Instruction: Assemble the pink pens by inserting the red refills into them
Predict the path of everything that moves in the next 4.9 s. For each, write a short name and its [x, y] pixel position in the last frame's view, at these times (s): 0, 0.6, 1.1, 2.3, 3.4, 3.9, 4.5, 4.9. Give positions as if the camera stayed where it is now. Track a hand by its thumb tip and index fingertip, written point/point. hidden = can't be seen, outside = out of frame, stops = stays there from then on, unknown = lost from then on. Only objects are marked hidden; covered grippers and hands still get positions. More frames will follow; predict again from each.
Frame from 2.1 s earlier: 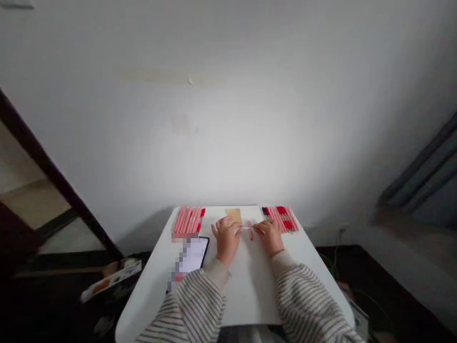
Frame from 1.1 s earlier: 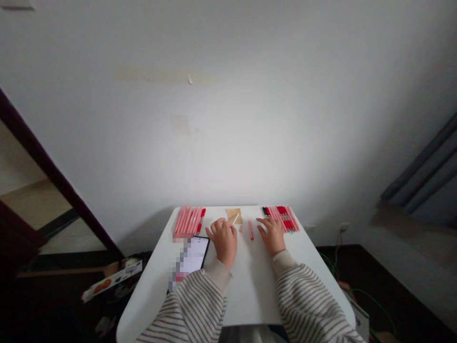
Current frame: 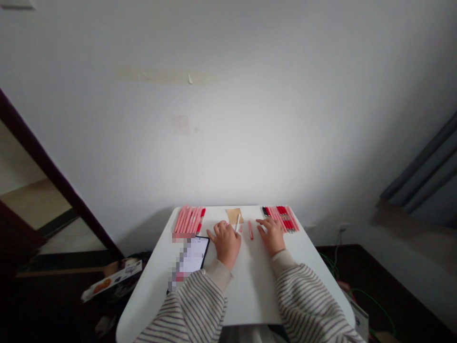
left hand: [234, 234]/[233, 231] [236, 234]/[234, 232] [235, 234]/[234, 231] [235, 233]/[234, 232] [234, 233]/[232, 229] [224, 225]/[221, 223] stops
right hand: [259, 227]/[257, 221] [259, 227]/[256, 221] [260, 227]/[257, 222] [259, 226]/[256, 222] [259, 227]/[256, 222] [258, 229]/[254, 226] [256, 227]/[253, 224] [250, 231]/[248, 224]

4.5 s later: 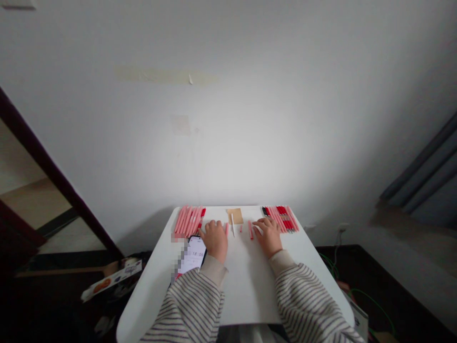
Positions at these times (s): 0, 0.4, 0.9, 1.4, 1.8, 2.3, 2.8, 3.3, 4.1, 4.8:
left hand: [221, 226]/[221, 226] [223, 225]/[222, 225] [223, 225]/[222, 226] [228, 225]/[229, 221] [241, 231]/[240, 228] [240, 229]/[240, 231] [241, 228]/[241, 228] [242, 228]/[243, 227] stops
right hand: [256, 227]/[253, 224] [250, 231]/[248, 224] [248, 231]/[247, 227] [249, 227]/[253, 223] [255, 226]/[259, 224] [257, 229]/[262, 229] [257, 224]/[259, 227] [255, 224]/[253, 225] [252, 227]/[251, 226] [252, 229]/[249, 226]

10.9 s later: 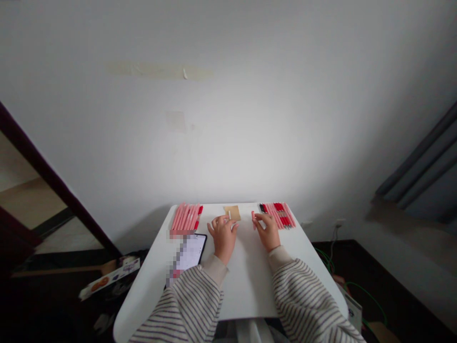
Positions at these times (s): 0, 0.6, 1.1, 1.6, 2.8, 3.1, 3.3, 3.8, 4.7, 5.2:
white pen refill: [230, 218] [231, 219] [231, 219] [231, 220] [232, 219] [233, 219] [233, 219] [236, 219] [240, 218] [241, 218]
pink pen barrel with red end: [253, 219] [253, 220] [252, 219] [248, 225] [248, 228] [248, 228] [248, 228] [248, 228] [249, 225] [255, 217]
left hand: [237, 226]/[236, 224] [235, 226]/[236, 224] [234, 226]/[234, 224] [233, 228]/[232, 225] [233, 229]/[232, 226] [233, 227]/[232, 226] [233, 227]/[232, 226] [232, 226]/[232, 226] [228, 223]/[230, 221] [227, 223]/[229, 221]
right hand: [254, 219]/[254, 216] [253, 219]/[253, 218] [253, 220]/[251, 217] [250, 225]/[246, 223] [250, 228]/[247, 222] [250, 228]/[248, 222] [250, 228]/[248, 222] [250, 228]/[248, 223] [250, 224]/[249, 223] [258, 219]/[256, 217]

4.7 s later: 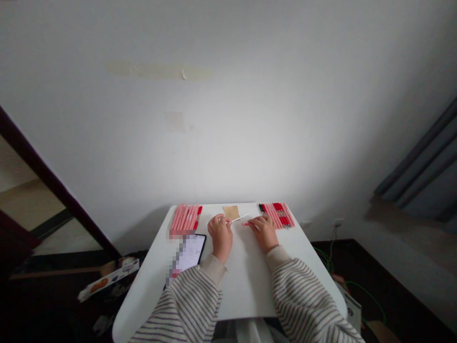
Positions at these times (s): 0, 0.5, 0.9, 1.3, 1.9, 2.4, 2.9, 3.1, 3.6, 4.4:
pink pen barrel with red end: [248, 225] [254, 218] [254, 218] [252, 220] stops
right hand: [250, 224]/[248, 223] [257, 219]/[256, 217] [257, 219]/[255, 217] [255, 220]/[253, 218] [249, 223]/[247, 222] [249, 223]/[247, 223] [253, 220]/[250, 220] stops

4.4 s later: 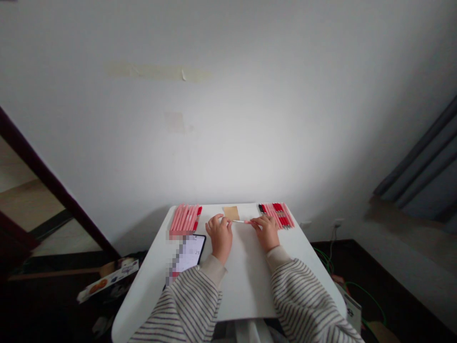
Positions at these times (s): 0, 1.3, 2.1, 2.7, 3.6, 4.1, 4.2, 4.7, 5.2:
left hand: [229, 224]/[230, 222] [229, 222]/[229, 220] [229, 223]/[229, 222] [230, 224]/[232, 224] [232, 224]/[232, 219] [228, 225]/[228, 220] [227, 226]/[227, 221] [224, 225]/[221, 226] [223, 225]/[221, 225]

